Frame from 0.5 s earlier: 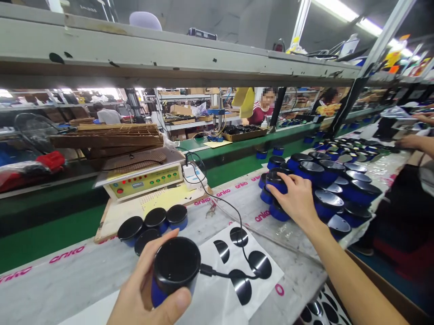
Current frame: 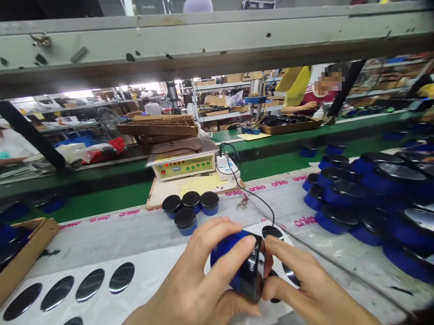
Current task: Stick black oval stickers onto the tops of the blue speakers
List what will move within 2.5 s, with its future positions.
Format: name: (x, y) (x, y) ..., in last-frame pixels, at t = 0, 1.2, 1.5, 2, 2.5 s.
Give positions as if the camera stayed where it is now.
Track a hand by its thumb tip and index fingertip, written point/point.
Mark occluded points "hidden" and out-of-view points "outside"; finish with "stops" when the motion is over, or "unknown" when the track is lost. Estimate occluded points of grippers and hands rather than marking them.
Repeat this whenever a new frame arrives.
blue speaker with black top: (239, 262) (256, 249) (233, 200) stops
blue speaker with black top: (344, 197) (344, 197) (344, 197) (260, 226) (221, 235)
black charging cable: (263, 202) (288, 211) (293, 196) (269, 187) (263, 195)
left hand: (258, 306)/(251, 243) (240, 249)/(253, 221) (236, 208)/(238, 190) (287, 241)/(263, 196) (212, 210)/(223, 209)
right hand: (257, 286)/(250, 275) (308, 273)/(295, 275) (358, 204)/(375, 218) (285, 210)/(297, 219) (256, 239)/(250, 251)

